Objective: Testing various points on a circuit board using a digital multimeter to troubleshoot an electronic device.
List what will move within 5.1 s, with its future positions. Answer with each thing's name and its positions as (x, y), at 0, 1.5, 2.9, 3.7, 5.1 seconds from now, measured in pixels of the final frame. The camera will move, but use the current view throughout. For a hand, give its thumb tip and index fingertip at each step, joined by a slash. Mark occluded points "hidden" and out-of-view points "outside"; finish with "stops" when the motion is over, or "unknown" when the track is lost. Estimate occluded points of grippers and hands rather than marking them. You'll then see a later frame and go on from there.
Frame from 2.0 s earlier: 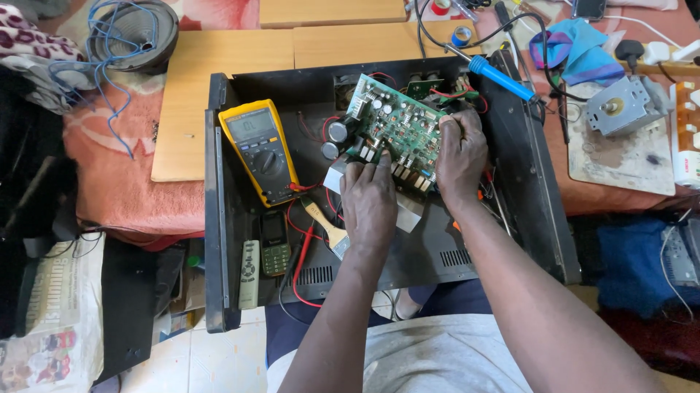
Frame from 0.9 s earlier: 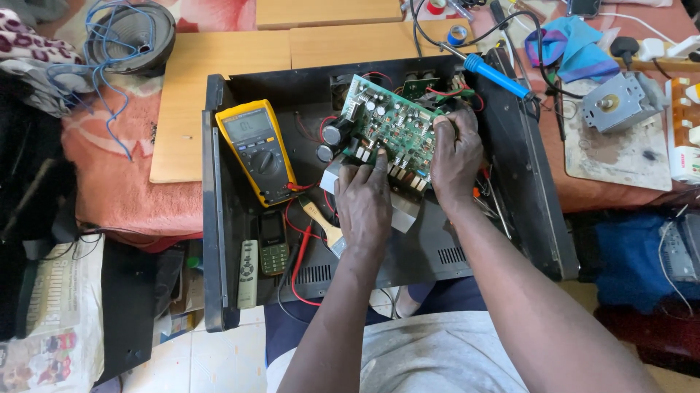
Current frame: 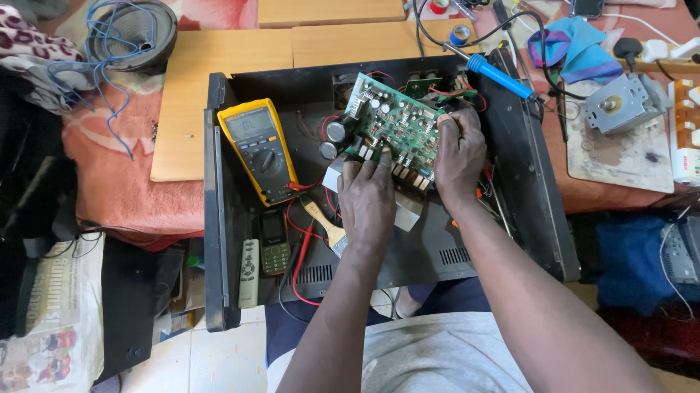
left hand: (388, 169)/(390, 154) (388, 169)/(386, 154) (387, 172)/(388, 153) (388, 176)/(387, 161) (367, 169)/(370, 158)

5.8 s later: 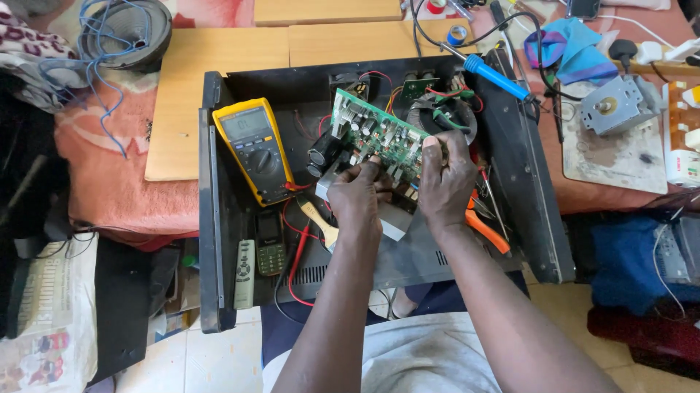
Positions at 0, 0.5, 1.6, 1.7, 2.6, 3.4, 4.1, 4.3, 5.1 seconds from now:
left hand: (375, 159)/(373, 165) (371, 166)/(372, 172) (376, 161)/(375, 162) (382, 160)/(379, 161) (384, 163)/(386, 158) (387, 159)/(387, 169) (396, 155)/(389, 165) (374, 161)/(379, 169) (374, 164)/(373, 168)

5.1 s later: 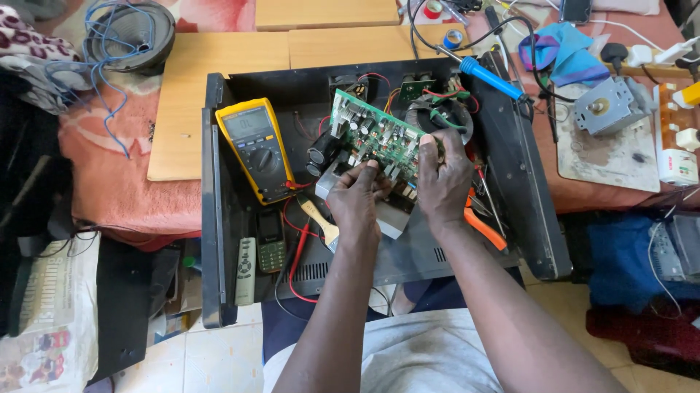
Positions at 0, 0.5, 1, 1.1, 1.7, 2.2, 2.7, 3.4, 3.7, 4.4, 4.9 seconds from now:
left hand: (373, 161)/(372, 166) (374, 160)/(373, 166) (375, 159)/(373, 165) (375, 159)/(374, 164) (374, 160)/(373, 165) (376, 155)/(374, 161) (380, 157)/(376, 161) (394, 174)/(398, 166) (401, 171)/(399, 164) (393, 171)/(398, 162) (389, 173)/(397, 164)
right hand: (430, 140)/(424, 145) (428, 143)/(423, 147) (429, 140)/(425, 142) (429, 140)/(424, 143) (428, 141)/(423, 145) (432, 138)/(426, 134) (434, 135)/(428, 133) (438, 132)/(430, 130) (433, 134)/(427, 133) stops

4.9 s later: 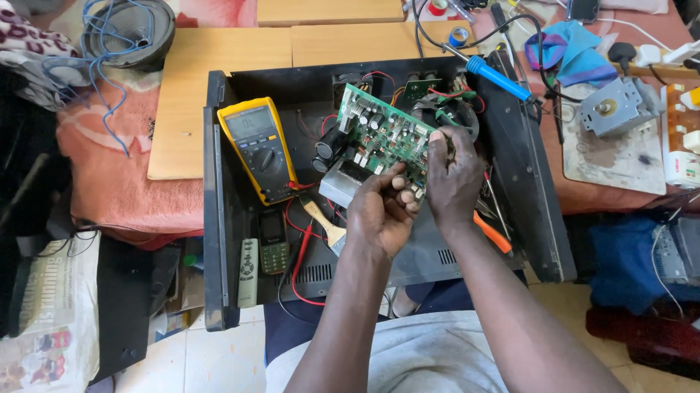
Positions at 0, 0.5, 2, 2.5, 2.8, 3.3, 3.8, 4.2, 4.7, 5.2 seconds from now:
green circuit board with metal heatsink: (381, 147) (380, 149) (377, 152) (376, 153) (375, 153) (375, 154) (374, 154) (373, 156) (372, 159) (366, 166)
left hand: (394, 175)/(402, 166) (399, 173)/(401, 170) (378, 165)/(376, 167) (371, 165)/(372, 172) (370, 164)/(372, 172) (369, 165)/(370, 172) (365, 169)/(368, 174) (368, 170)/(369, 174) (369, 168)/(369, 175) (366, 173)/(368, 177)
right hand: (439, 138)/(432, 136) (436, 140)/(430, 138) (435, 146)/(429, 144) (436, 148)/(429, 146) (433, 148)/(427, 147) (437, 147)/(431, 146) (434, 148)/(428, 147) (430, 150)/(425, 151) (428, 155)/(423, 153) (424, 168)/(421, 159)

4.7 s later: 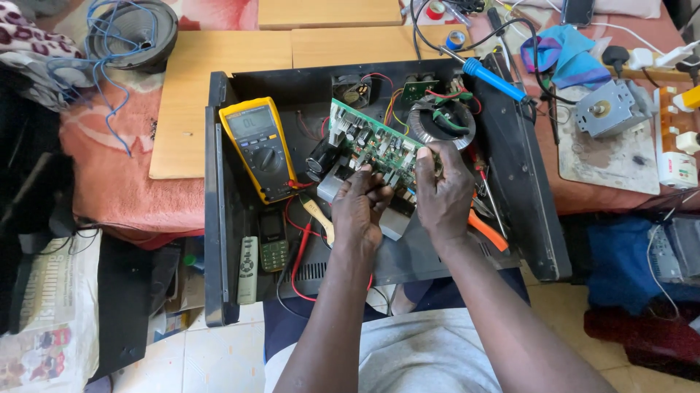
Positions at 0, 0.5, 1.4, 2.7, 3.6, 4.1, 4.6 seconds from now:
green circuit board with metal heatsink: (371, 157) (365, 164) (366, 187) (369, 202) stops
left hand: (368, 167)/(367, 174) (365, 172)/(367, 176) (357, 195)/(365, 184) (299, 221)/(338, 195) (296, 217)/(336, 187) stops
right hand: (426, 153)/(420, 151) (421, 165)/(418, 156) (387, 235)/(385, 217) (403, 229)/(416, 189) (397, 229)/(409, 194) stops

